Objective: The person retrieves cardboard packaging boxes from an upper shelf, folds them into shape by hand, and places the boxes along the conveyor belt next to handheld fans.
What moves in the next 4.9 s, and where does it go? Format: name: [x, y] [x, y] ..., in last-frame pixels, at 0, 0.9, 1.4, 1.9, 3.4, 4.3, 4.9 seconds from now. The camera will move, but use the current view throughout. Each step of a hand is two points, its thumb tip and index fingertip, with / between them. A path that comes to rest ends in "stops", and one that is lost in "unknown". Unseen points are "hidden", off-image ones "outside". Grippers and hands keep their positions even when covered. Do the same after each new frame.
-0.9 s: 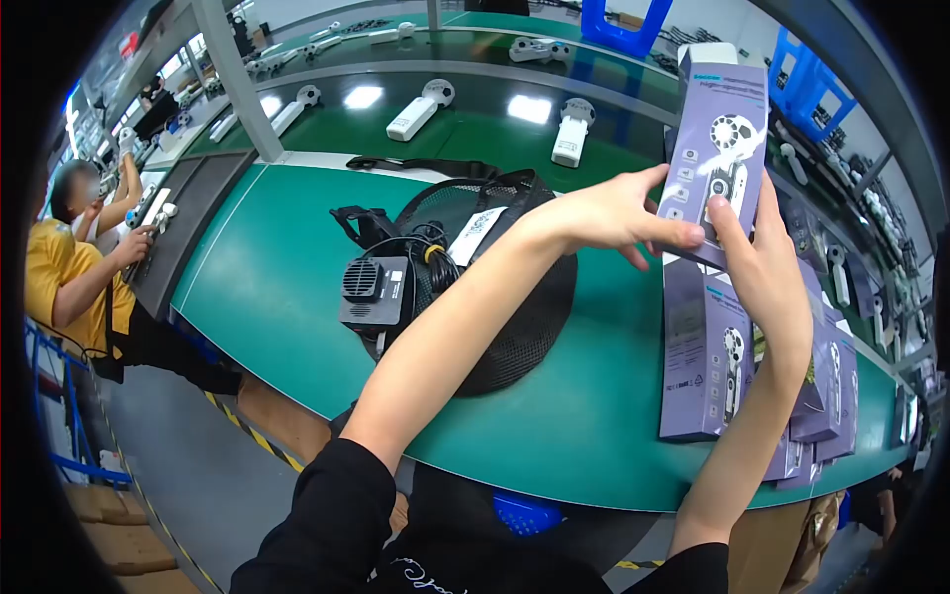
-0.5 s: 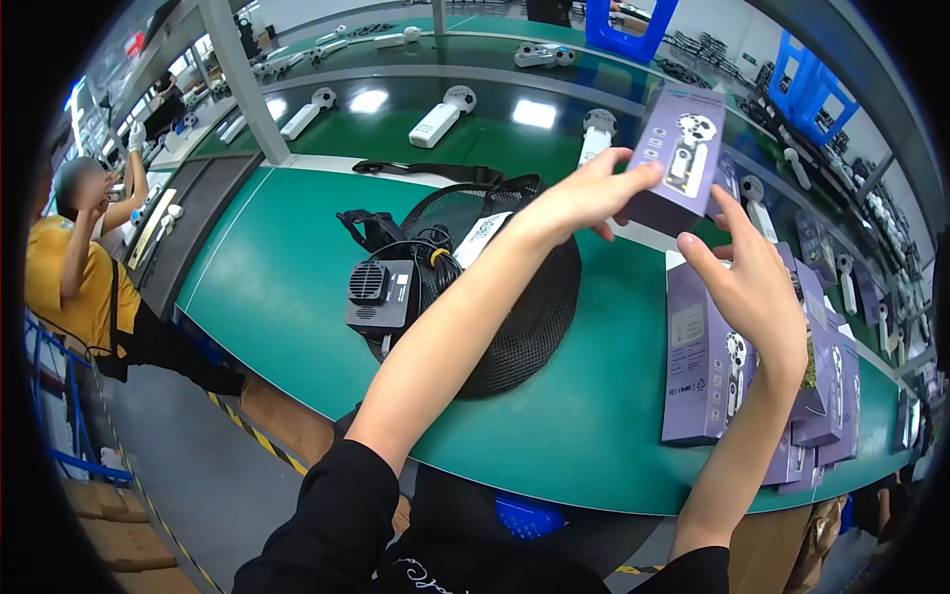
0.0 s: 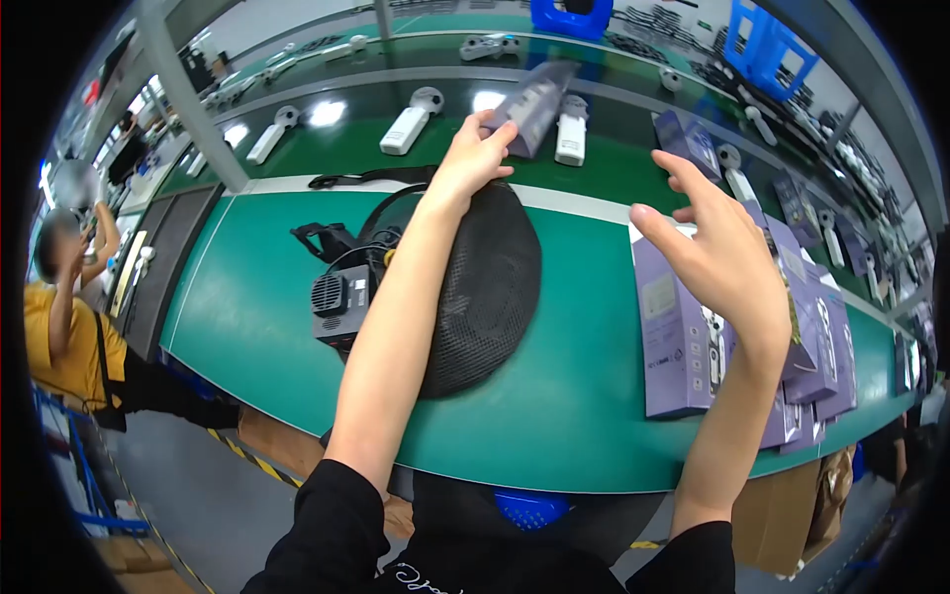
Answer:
purple fan packaging box: [531, 108] [736, 136] stops
purple fan packaging box: [791, 315] [791, 315] [791, 315] [791, 315] [791, 315] [788, 106] [665, 68]
left hand: [510, 115]/[502, 119] outside/[741, 511] unknown
right hand: [651, 216]/[675, 161] [806, 282]/[812, 218] unknown

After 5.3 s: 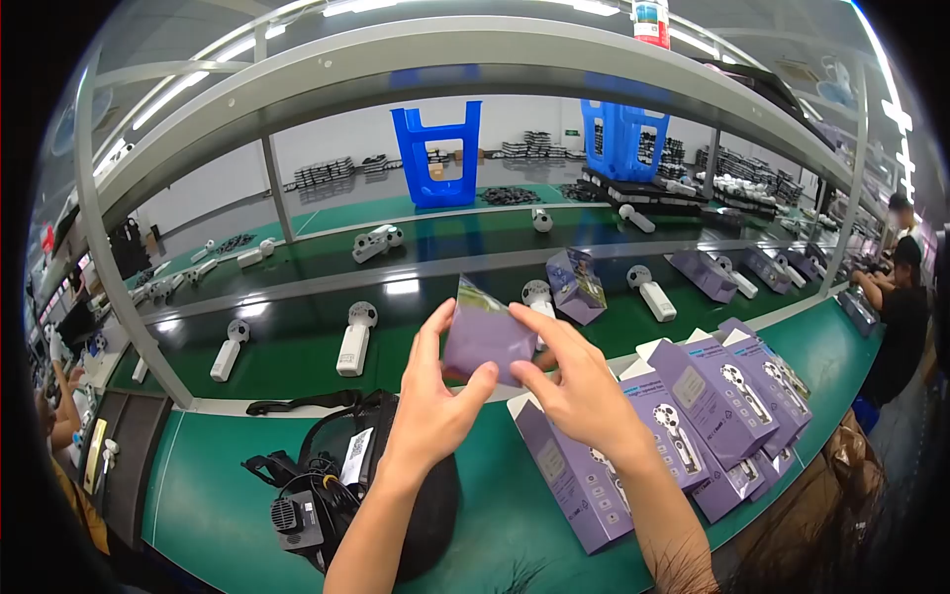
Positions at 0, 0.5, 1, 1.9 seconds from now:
purple fan packaging box: [487, 336] [530, 311] [548, 365] [553, 358]
left hand: [491, 368]/[458, 310] [505, 444]/[502, 412] [502, 446]/[499, 412] [476, 452]/[478, 425]
right hand: [518, 379]/[522, 311] [535, 412]/[537, 373] [574, 384]/[587, 317] [536, 389]/[564, 340]

